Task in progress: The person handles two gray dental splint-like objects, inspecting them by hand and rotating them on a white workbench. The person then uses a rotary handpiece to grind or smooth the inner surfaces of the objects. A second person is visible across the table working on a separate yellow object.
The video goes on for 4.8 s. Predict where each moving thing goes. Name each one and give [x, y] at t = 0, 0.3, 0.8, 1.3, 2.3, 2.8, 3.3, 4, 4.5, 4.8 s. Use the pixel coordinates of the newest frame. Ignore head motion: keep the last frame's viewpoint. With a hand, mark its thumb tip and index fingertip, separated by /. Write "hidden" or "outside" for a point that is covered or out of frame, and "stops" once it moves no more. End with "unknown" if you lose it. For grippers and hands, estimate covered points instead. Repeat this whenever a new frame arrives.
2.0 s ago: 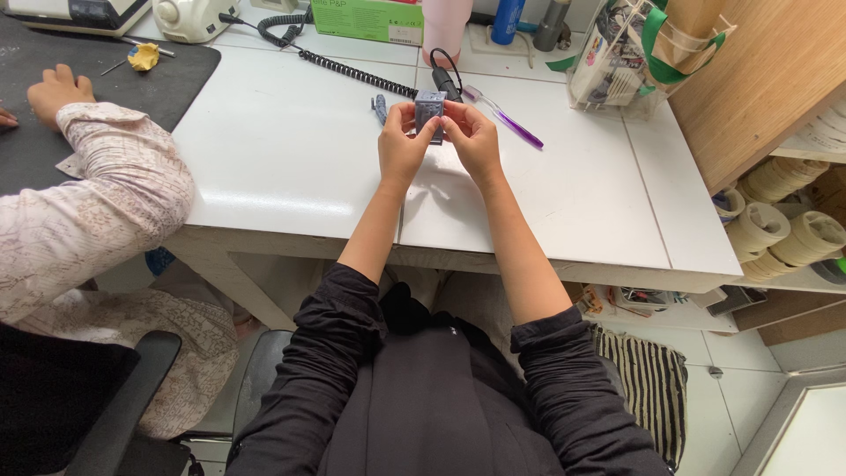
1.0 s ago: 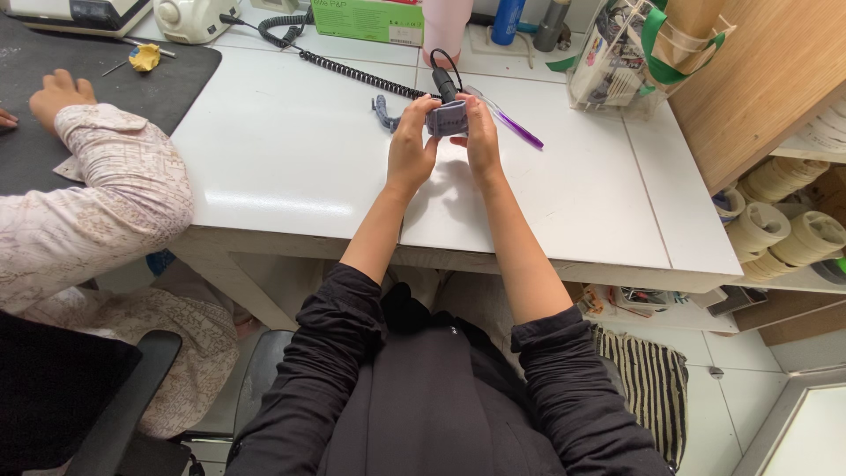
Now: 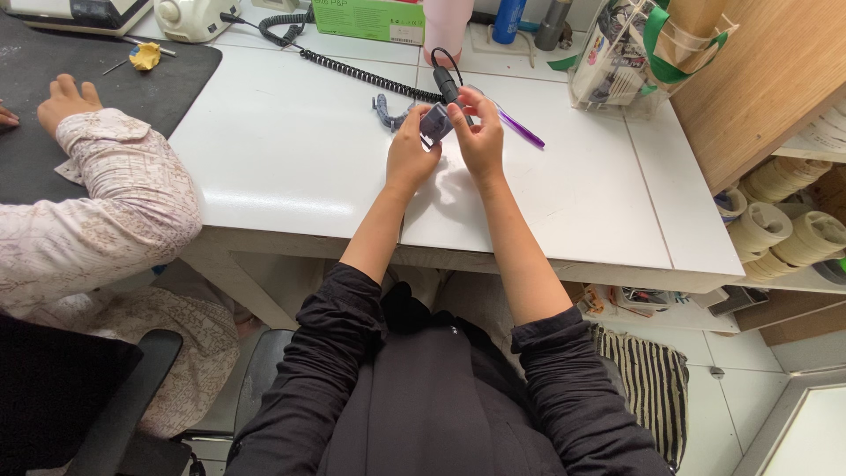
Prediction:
tall gray dental model: [436, 123] [443, 117] [451, 116] [443, 109] [440, 137] [440, 129] [436, 149] [433, 126] [431, 117] [431, 116]
left hand: [440, 144]/[430, 111] [449, 137]/[437, 105] [455, 136]/[431, 102] [445, 133]/[417, 89] [422, 146]/[429, 108] [417, 137]/[415, 119] [407, 121]/[414, 117] [445, 125]/[418, 97] [425, 118]/[421, 105] [426, 118]/[421, 103]
right hand: [453, 110]/[462, 93] [469, 102]/[458, 99] [457, 108]/[465, 97] [459, 106]/[464, 92] [435, 150]/[438, 110] [438, 144]/[449, 106] [423, 157]/[437, 116] [448, 114]/[447, 112] [438, 129]/[448, 109] [437, 128]/[448, 107]

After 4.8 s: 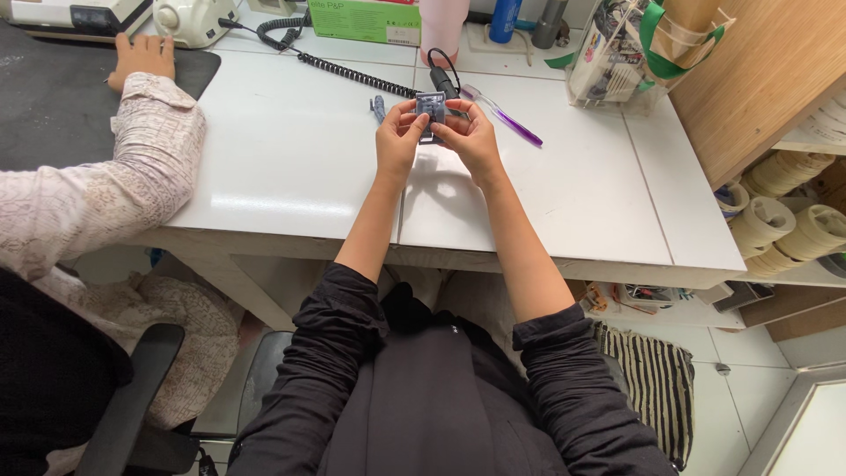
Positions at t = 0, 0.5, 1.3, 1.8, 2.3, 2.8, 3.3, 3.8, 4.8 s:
tall gray dental model: [430, 114] [428, 117] [444, 136] [431, 101] [423, 79] [445, 126] [437, 130] [427, 114] [429, 111]
left hand: [424, 116]/[419, 101] [425, 118]/[417, 105] [456, 150]/[453, 121] [438, 115]/[430, 91] [425, 85]/[428, 45] [441, 107]/[456, 85] [440, 121]/[447, 85] [427, 117]/[424, 77] [430, 116]/[420, 74]
right hand: [435, 126]/[446, 105] [443, 120]/[442, 111] [458, 97]/[458, 110] [440, 65]/[437, 70] [429, 97]/[428, 73] [442, 143]/[442, 136] [451, 157]/[448, 131] [440, 144]/[440, 113] [445, 138]/[448, 105]

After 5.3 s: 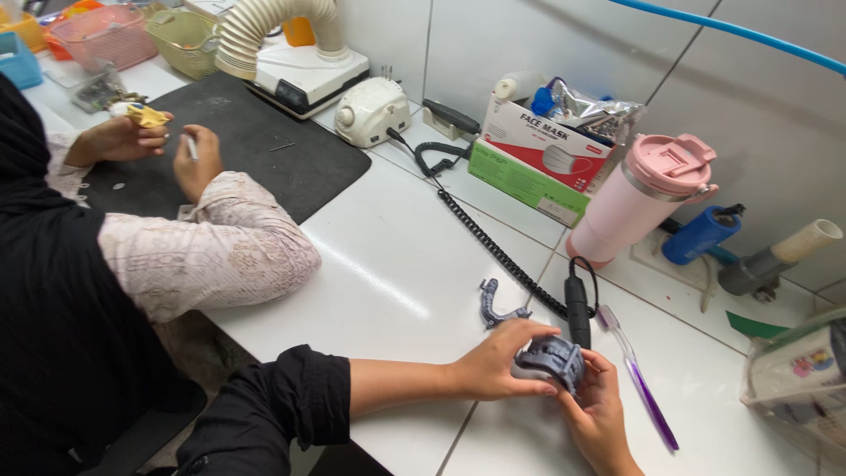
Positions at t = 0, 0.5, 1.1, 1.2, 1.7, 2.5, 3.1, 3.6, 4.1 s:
left hand: [547, 391]/[554, 329] [534, 371]/[535, 319] [542, 386]/[543, 341] [540, 384]/[549, 336] [547, 389]/[554, 326] [547, 379]/[545, 341] stops
right hand: [556, 387]/[578, 351] [553, 379]/[572, 341] [562, 393]/[582, 352] [559, 394]/[581, 359] [556, 396]/[588, 376] [554, 396]/[561, 386] [561, 391]/[571, 374] stops

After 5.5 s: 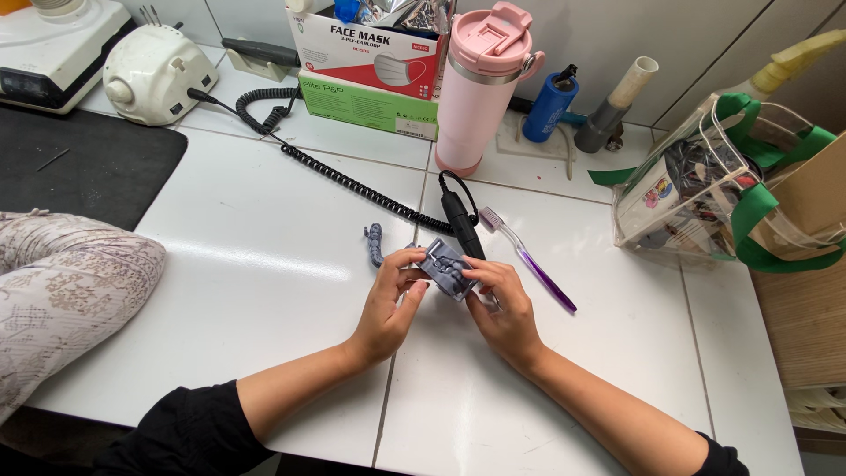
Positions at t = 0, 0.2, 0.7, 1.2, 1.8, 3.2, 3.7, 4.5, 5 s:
tall gray dental model: [448, 270] [446, 268] [444, 268] [435, 295] [441, 348] stops
thin gray U-shaped dental arch: [375, 250] [375, 250] [375, 250] [375, 250] [375, 250] [457, 320] [458, 331] [453, 345] [437, 318]
purple toothbrush: [529, 259] [529, 259] [529, 259] [529, 259] [528, 257] [569, 254] stops
left hand: [422, 286]/[422, 254] [426, 290]/[426, 252] [430, 300]/[433, 256] [425, 293]/[430, 259] [413, 273]/[358, 196] [451, 344]/[472, 301] [455, 352]/[465, 297] [458, 358]/[476, 309] [471, 342]/[492, 329]
right hand: [468, 294]/[466, 272] [469, 292]/[463, 273] [476, 286]/[465, 271] [472, 286]/[468, 272] [519, 246]/[529, 216] [482, 307]/[481, 298] [482, 309]/[474, 297] [484, 312]/[485, 307] [493, 318]/[494, 307]

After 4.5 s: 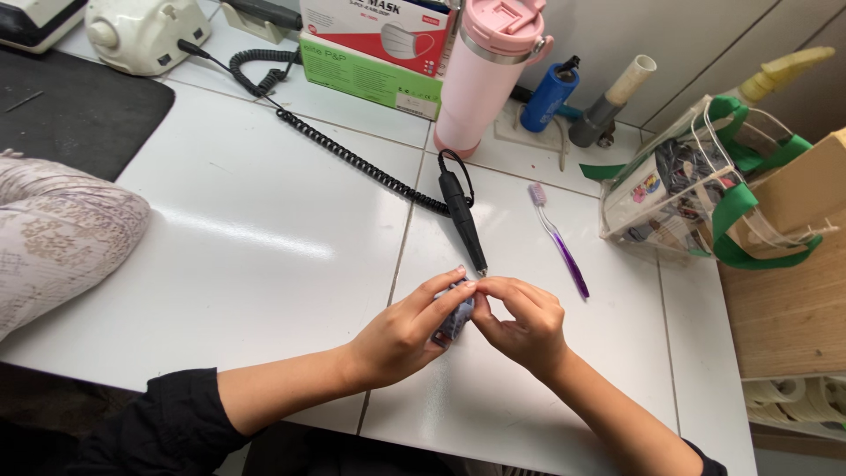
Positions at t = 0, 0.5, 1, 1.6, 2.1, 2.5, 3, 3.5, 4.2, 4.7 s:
thin gray U-shaped dental arch: [456, 312] [444, 283] [437, 305] [428, 283] stops
left hand: [447, 333]/[471, 284] [462, 318]/[485, 304] [452, 318]/[445, 259] [443, 310]/[410, 231] [441, 311]/[414, 230] [446, 314]/[427, 227] [447, 313]/[433, 221] [451, 312]/[434, 222] [449, 302]/[421, 216] [452, 308]/[430, 222]
right hand: [477, 288]/[480, 283] [485, 295]/[487, 283] [502, 273]/[489, 260] [485, 291]/[483, 268] [475, 300]/[481, 272] [473, 296]/[487, 269] [478, 292]/[489, 262] [479, 290]/[487, 264] [496, 275]/[496, 273] [499, 277]/[495, 262]

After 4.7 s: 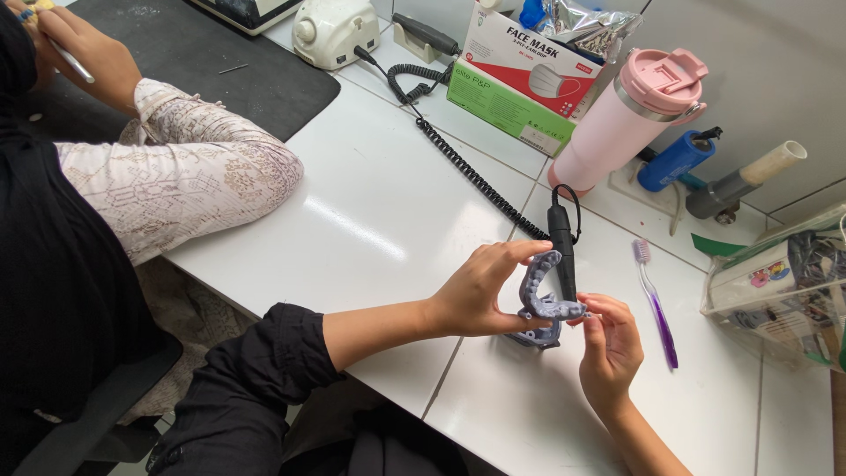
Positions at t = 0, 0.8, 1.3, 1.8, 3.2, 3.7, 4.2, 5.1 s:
thin gray U-shaped dental arch: [538, 299] [538, 300] [548, 303] [549, 301] [547, 299] [551, 298] [540, 297] [566, 297]
left hand: [543, 331]/[547, 245] [542, 328]/[543, 251] [539, 337]/[551, 262] [540, 320]/[531, 297] [533, 310]/[538, 309] [529, 304]/[538, 296] [527, 289]/[530, 284] [522, 308]/[524, 295]
right hand: [591, 318]/[589, 302] [587, 330]/[585, 301] [550, 331]/[570, 311] [560, 321]/[570, 305] [561, 332]/[556, 317] [556, 316]/[568, 291] [547, 318]/[571, 284] [559, 321]/[586, 308]

